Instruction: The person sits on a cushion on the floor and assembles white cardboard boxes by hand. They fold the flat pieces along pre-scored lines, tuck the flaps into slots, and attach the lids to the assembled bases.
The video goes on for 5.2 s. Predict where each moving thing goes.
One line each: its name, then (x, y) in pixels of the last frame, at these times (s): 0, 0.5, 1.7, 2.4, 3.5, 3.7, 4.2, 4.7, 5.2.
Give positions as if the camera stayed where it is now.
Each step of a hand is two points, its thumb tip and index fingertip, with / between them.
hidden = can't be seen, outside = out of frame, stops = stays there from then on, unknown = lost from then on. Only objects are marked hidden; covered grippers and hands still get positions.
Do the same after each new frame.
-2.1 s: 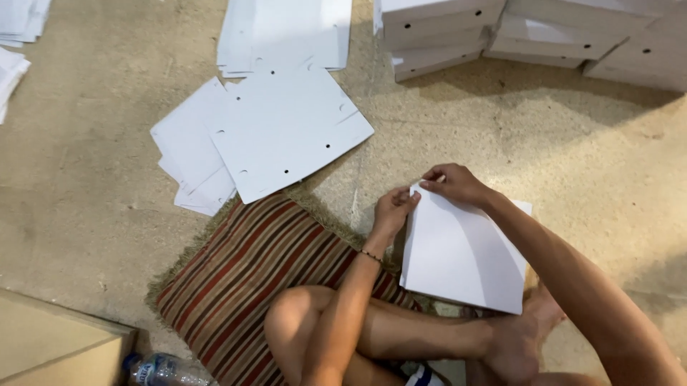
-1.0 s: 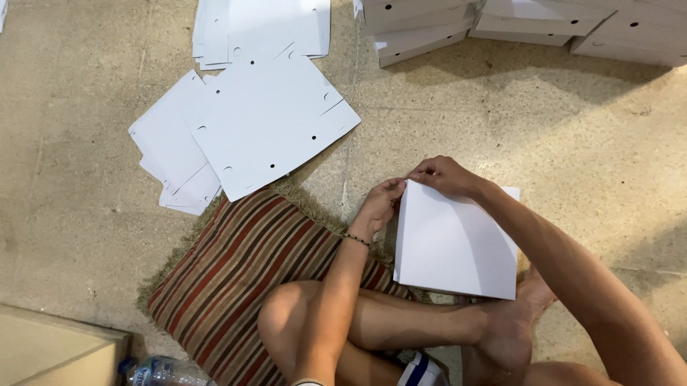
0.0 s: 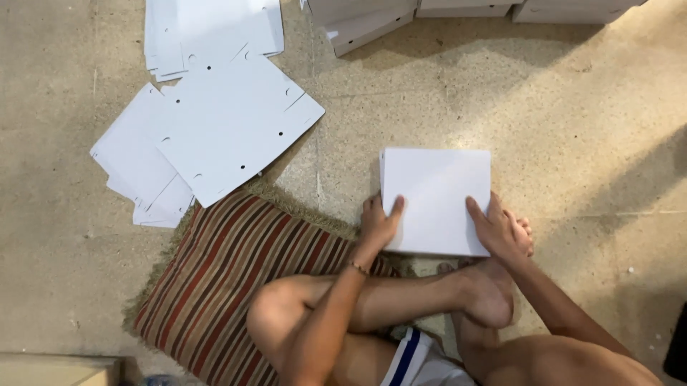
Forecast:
assembled white cardboard box: (436, 202) (418, 161) outside outside outside outside outside outside hidden
white and grey cardboard box blank with holes: (236, 125) (236, 125) (236, 125) (236, 125) (219, 126) (210, 125) (223, 98) (394, 170) (418, 152)
left hand: (405, 195)/(382, 194) (373, 162)/(359, 160) (308, 160)/(311, 157) (251, 182)/(242, 164) (245, 170)/(246, 171) (231, 176)/(227, 152) (153, 225)/(142, 215) (320, 199)/(317, 198) (369, 194)/(347, 186)
right hand: (465, 200)/(482, 194) (469, 192)/(473, 170) (426, 149)/(430, 129) (442, 220)/(440, 187) (443, 222)/(440, 191) (444, 223)/(441, 191) (445, 222)/(442, 192) (496, 233)/(519, 213) (473, 214)/(463, 217)

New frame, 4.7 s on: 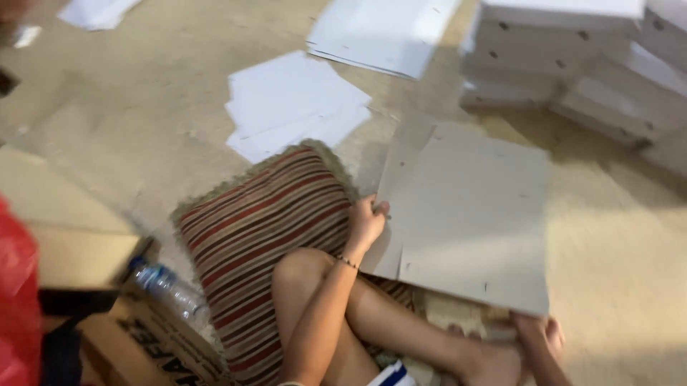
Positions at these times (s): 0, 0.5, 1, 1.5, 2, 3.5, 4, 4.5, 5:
white and grey cardboard box blank with holes: (464, 214) (493, 213) (521, 218) (530, 216) (528, 198) (494, 192) (501, 229) (514, 251) (495, 241)
left hand: (389, 203)/(384, 201) (428, 223)/(411, 208) (456, 297)/(473, 273) (490, 261)/(473, 263) (497, 267)/(486, 269) (501, 284)/(501, 263) (499, 304)/(498, 291) (521, 344)/(519, 321) (638, 300)/(632, 262)
right hand: (522, 326)/(552, 323) (513, 293)/(501, 290) (505, 284)/(509, 288) (521, 287)/(524, 290) (496, 282)/(499, 285) (495, 287)/(501, 270) (516, 284)/(519, 276) (538, 288)/(569, 278) (541, 302)/(566, 291)

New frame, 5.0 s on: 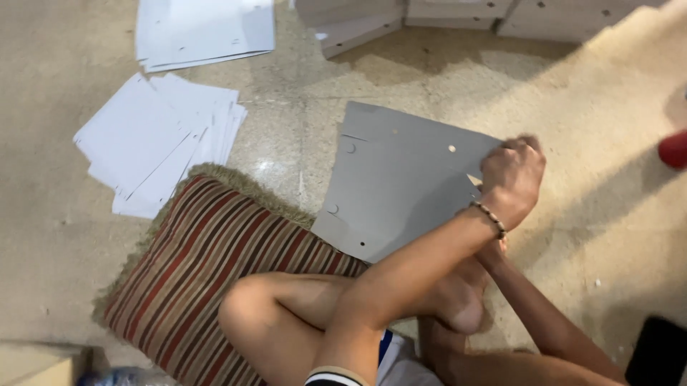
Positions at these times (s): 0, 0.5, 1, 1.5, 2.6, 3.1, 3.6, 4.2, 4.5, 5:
white and grey cardboard box blank with holes: (406, 182) (387, 202) (383, 197) (380, 192) (383, 184) (375, 168) (398, 168) (387, 177) (383, 177) (382, 171)
left hand: (537, 175)/(520, 145) (426, 201)/(431, 166) (436, 204)/(444, 180) (439, 202)/(446, 175) (454, 216)/(459, 184) (422, 221)/(435, 217) (352, 210)/(361, 211) (429, 234)/(436, 195) (436, 221)/(423, 190) (429, 224)/(426, 182)
right hand: (471, 213)/(486, 192) (461, 204)/(470, 200) (462, 192)/(463, 189) (458, 189)/(457, 185) (452, 207)/(459, 187) (465, 214)/(471, 209) (448, 210)/(458, 194) (426, 219)/(427, 207) (444, 213)/(451, 201) (437, 212)/(437, 214)

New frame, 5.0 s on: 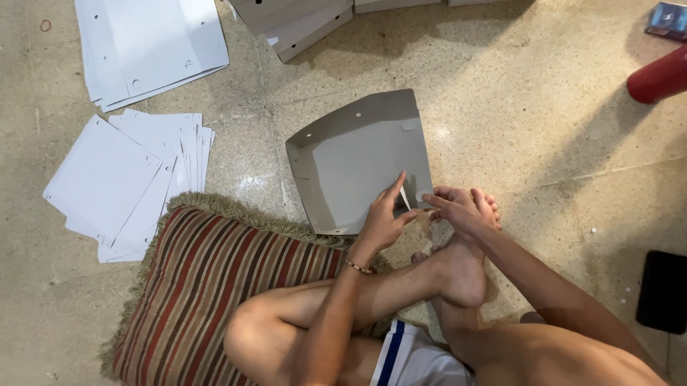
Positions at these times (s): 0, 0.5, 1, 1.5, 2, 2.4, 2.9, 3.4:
left hand: (416, 211)/(405, 170) (424, 215)/(404, 165) (417, 208)/(409, 178) (416, 208)/(412, 182) (418, 210)/(414, 185) (419, 213)/(414, 189) (420, 208)/(419, 192) (422, 213)/(418, 207)
right hand: (422, 197)/(423, 198) (422, 196)/(424, 201) (420, 197)/(419, 199) (422, 197)/(423, 203) (423, 198)/(431, 205) (424, 203)/(431, 210) (430, 195)/(436, 200) (423, 203)/(429, 205)

